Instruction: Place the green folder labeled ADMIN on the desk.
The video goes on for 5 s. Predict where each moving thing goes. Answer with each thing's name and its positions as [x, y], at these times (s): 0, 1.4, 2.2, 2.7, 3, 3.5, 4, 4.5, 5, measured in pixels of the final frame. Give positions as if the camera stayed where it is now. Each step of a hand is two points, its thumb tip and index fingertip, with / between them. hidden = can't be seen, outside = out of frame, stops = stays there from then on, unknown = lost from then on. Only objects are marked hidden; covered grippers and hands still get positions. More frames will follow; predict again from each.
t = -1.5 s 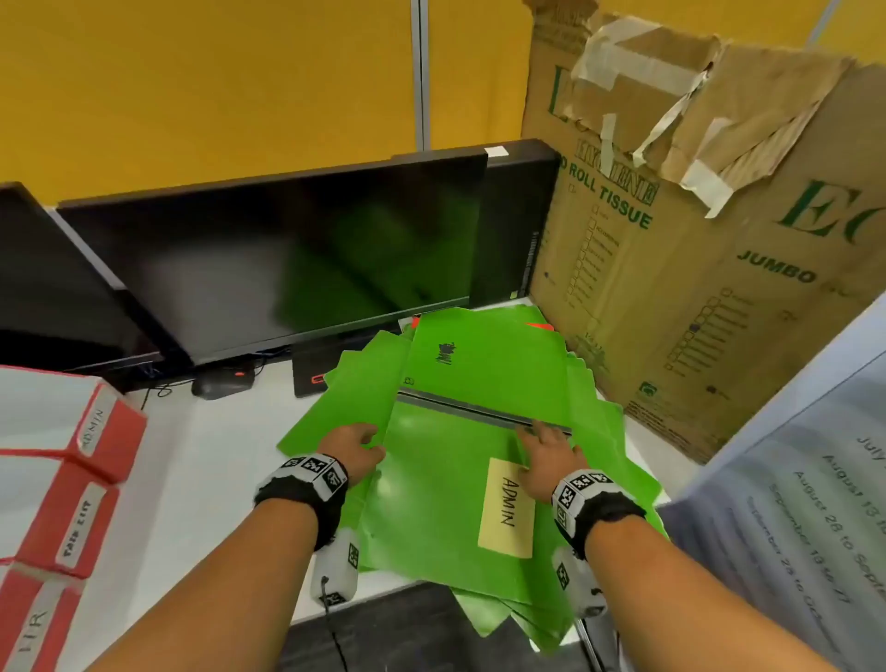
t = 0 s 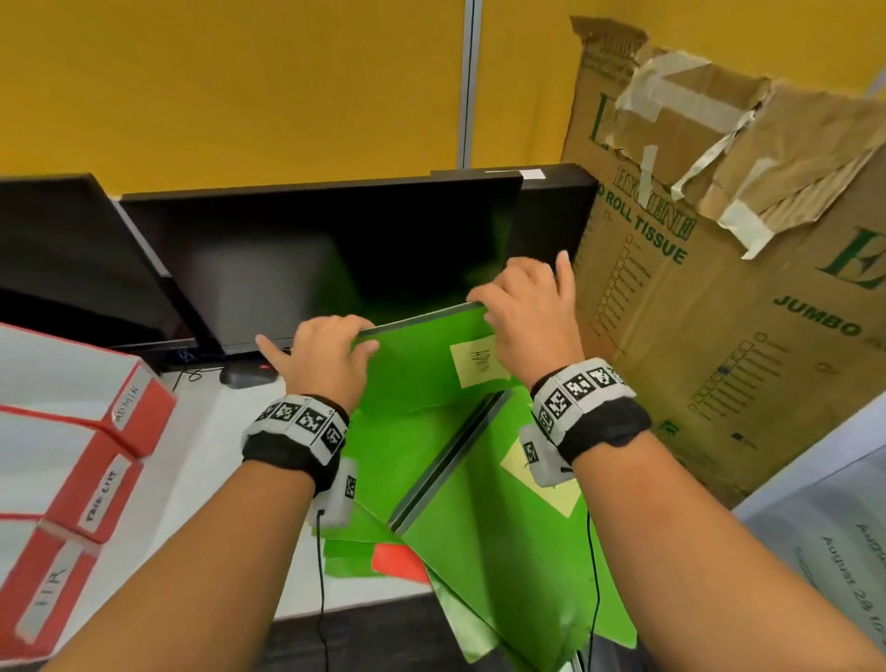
green folder labeled ADMIN: [429, 367] [401, 378] [227, 503] [216, 502] [218, 504] [208, 507] stops
green folder labeled ADMIN: [464, 471] [464, 471] [464, 471] [464, 471] [464, 471] [464, 471] [464, 471] [477, 443] [479, 427]
left hand: [372, 340]/[369, 325] [321, 427]/[314, 405] [152, 568]/[185, 511] [146, 572]/[178, 506] [161, 558]/[182, 501] [256, 513]/[266, 467] [404, 486]/[401, 468] [441, 494]/[426, 483] [434, 452]/[430, 457]
right hand: [500, 318]/[473, 296] [488, 397]/[491, 387] [324, 500]/[307, 481] [307, 519]/[298, 496] [305, 527]/[302, 507] [360, 480]/[357, 461] [501, 496]/[500, 478] [520, 530]/[515, 511] [516, 493]/[509, 467]

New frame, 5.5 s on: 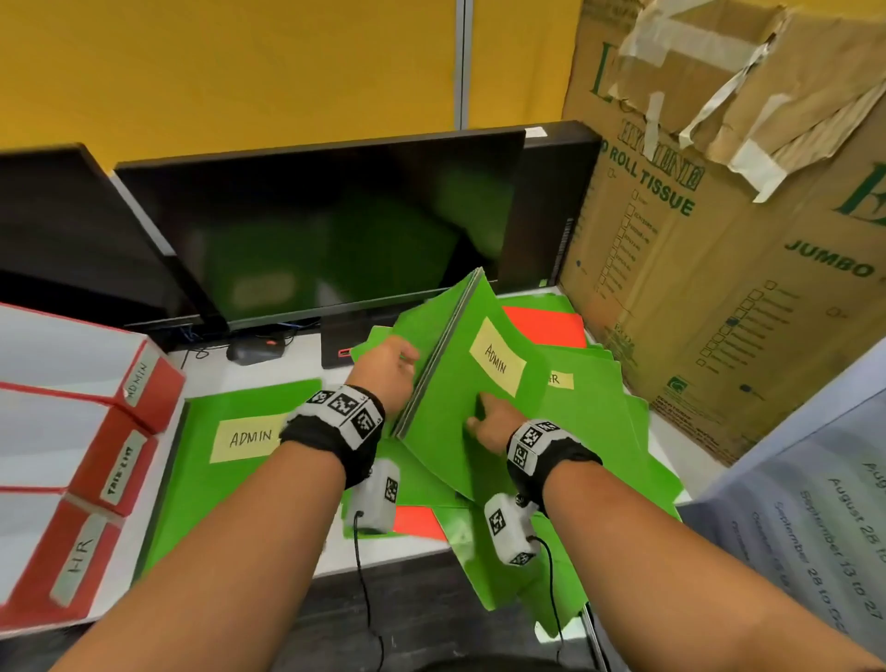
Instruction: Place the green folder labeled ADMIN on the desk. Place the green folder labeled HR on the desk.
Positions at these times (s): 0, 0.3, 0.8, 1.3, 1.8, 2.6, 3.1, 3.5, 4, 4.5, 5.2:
green folder labeled ADMIN: [457, 381] [416, 404] [416, 411] [449, 405] [420, 336] [302, 370] [235, 470] [227, 476] stops
green folder labeled HR: [568, 409] [568, 409] [568, 409] [568, 409] [568, 409] [568, 409] [568, 409] [568, 409] [568, 409] [568, 409] [483, 414]
left hand: [407, 364]/[416, 357] [432, 441]/[412, 409] [405, 454]/[391, 461] [428, 426]/[418, 431] [340, 365]/[341, 322] [238, 446]/[236, 438] [151, 522]/[159, 491] [143, 534]/[145, 511] [232, 478]/[241, 443] [389, 440]/[395, 429] [465, 450]/[462, 453]
right hand: [469, 418]/[481, 401] [470, 451]/[478, 415] [484, 474]/[482, 434] [486, 454]/[485, 419] [465, 376]/[499, 358] [404, 400]/[407, 403] [336, 474]/[318, 460] [323, 490]/[310, 475] [356, 447]/[352, 432] [490, 435]/[485, 426] [538, 472]/[528, 454]

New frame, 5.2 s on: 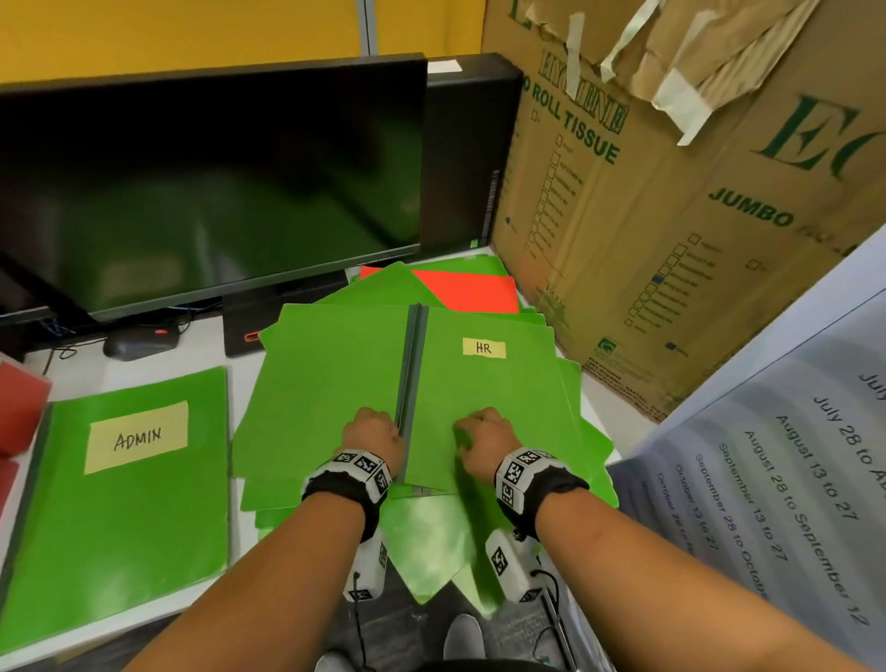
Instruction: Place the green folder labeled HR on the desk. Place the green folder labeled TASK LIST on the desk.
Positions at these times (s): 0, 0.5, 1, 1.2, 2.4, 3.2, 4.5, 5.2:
green folder labeled HR: [411, 395] [391, 321] [298, 331] [286, 370] [47, 507] [31, 501] stops
green folder with handwritten TASK LIST: hidden [445, 400] [445, 400] [445, 400] [445, 400] [445, 400] [378, 383] [356, 307]
left hand: [392, 436]/[390, 439] [318, 315]/[325, 321] [215, 400]/[212, 382] [221, 436]/[209, 429] [13, 578]/[49, 527] [270, 445]/[278, 432] [365, 420]/[357, 400] [223, 374]/[234, 310]
right hand: [471, 450]/[461, 432] [449, 370]/[480, 353] [407, 347]/[422, 334] [400, 387]/[409, 361] [234, 505]/[227, 485] [389, 427]/[381, 408] [416, 413]/[390, 382] [390, 390]/[418, 372]

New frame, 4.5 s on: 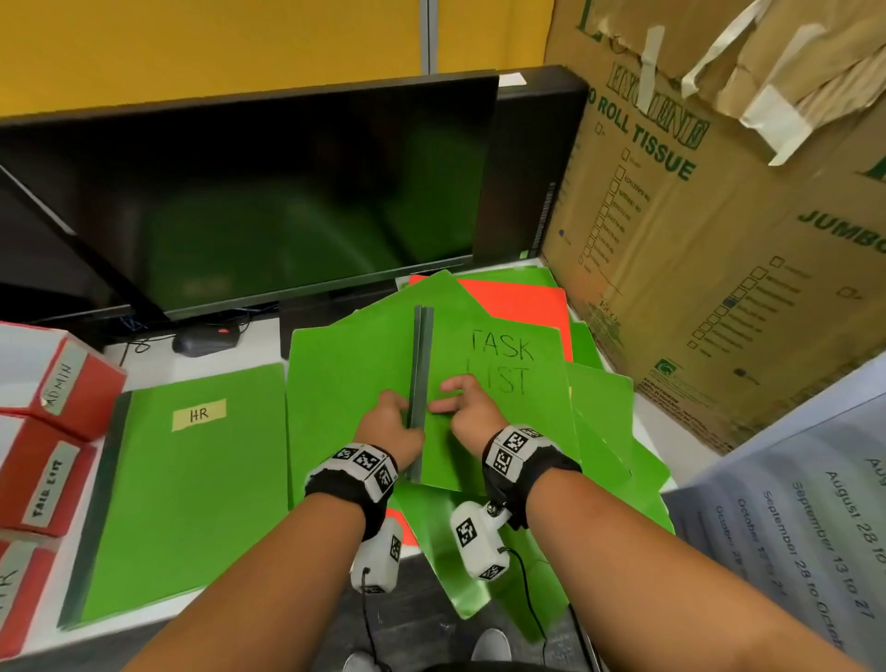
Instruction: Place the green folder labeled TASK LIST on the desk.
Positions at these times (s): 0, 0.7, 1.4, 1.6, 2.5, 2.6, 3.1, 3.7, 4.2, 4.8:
green folder with handwritten TASK LIST: [426, 392] [408, 319] [314, 360] [281, 386] [160, 491] [160, 490] [147, 494] stops
green folder with yellow TASK LIST note: hidden [500, 387] [500, 387] [500, 387] [500, 387] [500, 387] [500, 387] [455, 409] [426, 412] [368, 357]
left hand: [415, 430]/[407, 409] [290, 380]/[305, 320] [253, 434]/[237, 431] [206, 455]/[194, 443] [103, 559]/[122, 507] [107, 554]/[119, 504] [217, 492]/[230, 450] [376, 452]/[368, 420] [345, 389]/[350, 379] [213, 378]/[192, 364]
right hand: [465, 426]/[440, 393] [440, 401]/[466, 384] [425, 395]/[433, 380] [387, 416]/[395, 411] [280, 503]/[265, 473] [283, 505]/[274, 479] [349, 452]/[347, 435] [476, 481]/[476, 457] [499, 412]/[502, 369] [475, 331]/[485, 302]

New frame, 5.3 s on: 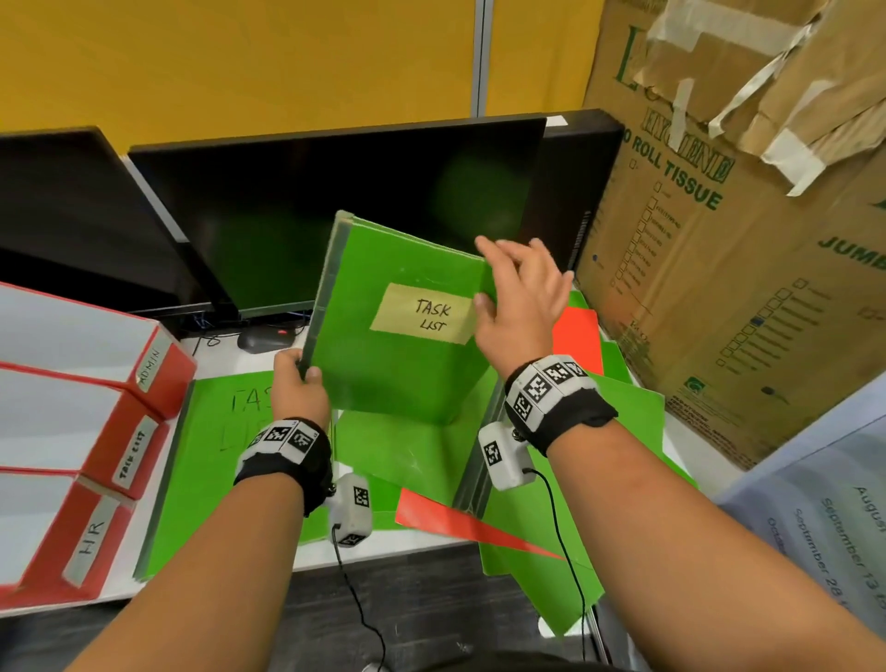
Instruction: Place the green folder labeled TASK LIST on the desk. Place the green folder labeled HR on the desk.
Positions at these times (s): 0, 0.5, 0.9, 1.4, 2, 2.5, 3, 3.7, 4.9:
green folder with yellow TASK LIST note: [401, 326] [393, 366] [362, 369] [273, 449] [255, 464] [230, 461] stops
green folder labeled HR: [485, 443] [485, 443] [485, 443] [485, 443] [485, 443] [485, 443] [485, 443] [506, 427] [449, 314]
left hand: [309, 368]/[305, 358] [341, 417]/[327, 399] [280, 434]/[281, 427] [176, 500]/[170, 472] [164, 509]/[154, 473] [293, 457]/[294, 430] [458, 449]/[455, 453] [479, 461]/[463, 457] [327, 378]/[348, 360]
right hand: [483, 299]/[485, 240] [478, 376]/[483, 376] [442, 396]/[447, 390] [341, 456]/[333, 428] [340, 473]/[328, 464] [419, 437]/[414, 420] [551, 465]/[538, 446] [562, 480]/[544, 456] [500, 371]/[508, 351]

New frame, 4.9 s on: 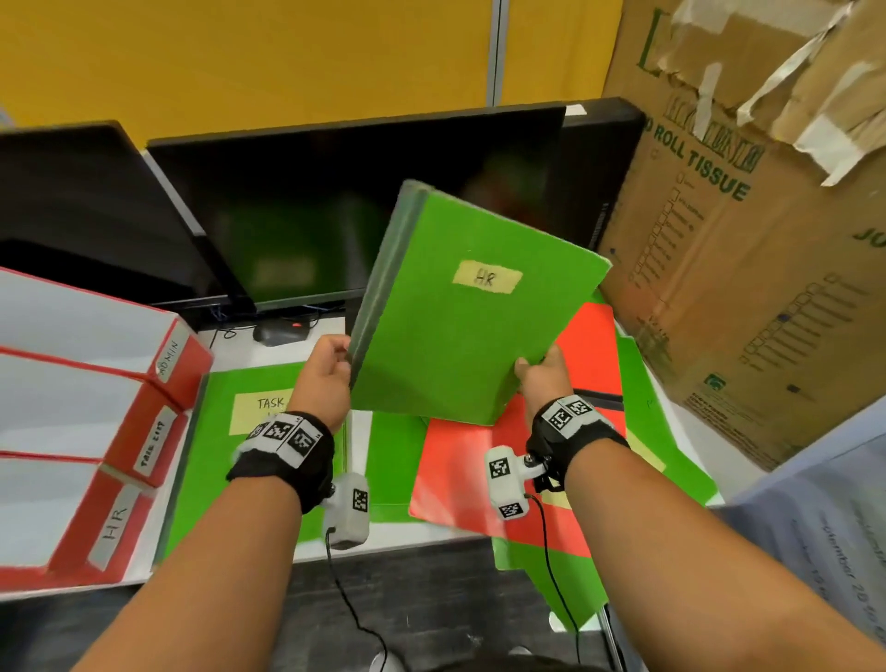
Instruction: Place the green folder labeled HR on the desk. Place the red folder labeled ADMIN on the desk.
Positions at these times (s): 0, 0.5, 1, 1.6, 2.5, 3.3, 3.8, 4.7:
green folder labeled HR: [464, 308] [419, 356] [362, 418] [275, 450] [246, 453] stops
red folder labeled ADMIN: [519, 430] [519, 430] [519, 430] [519, 430] [519, 430] [527, 397] [454, 398] [387, 331]
left hand: [341, 371]/[362, 353] [353, 404]/[345, 402] [270, 448]/[275, 414] [189, 494]/[200, 451] [353, 433]/[358, 411] [432, 409]/[435, 394] [387, 368]/[362, 309] [298, 396]/[296, 383]
right hand: [514, 366]/[522, 346] [511, 389]/[506, 378] [437, 420]/[434, 396] [361, 454]/[353, 445] [469, 432]/[467, 420] [563, 422]/[565, 382] [526, 346]/[515, 332] [470, 366]/[472, 357]

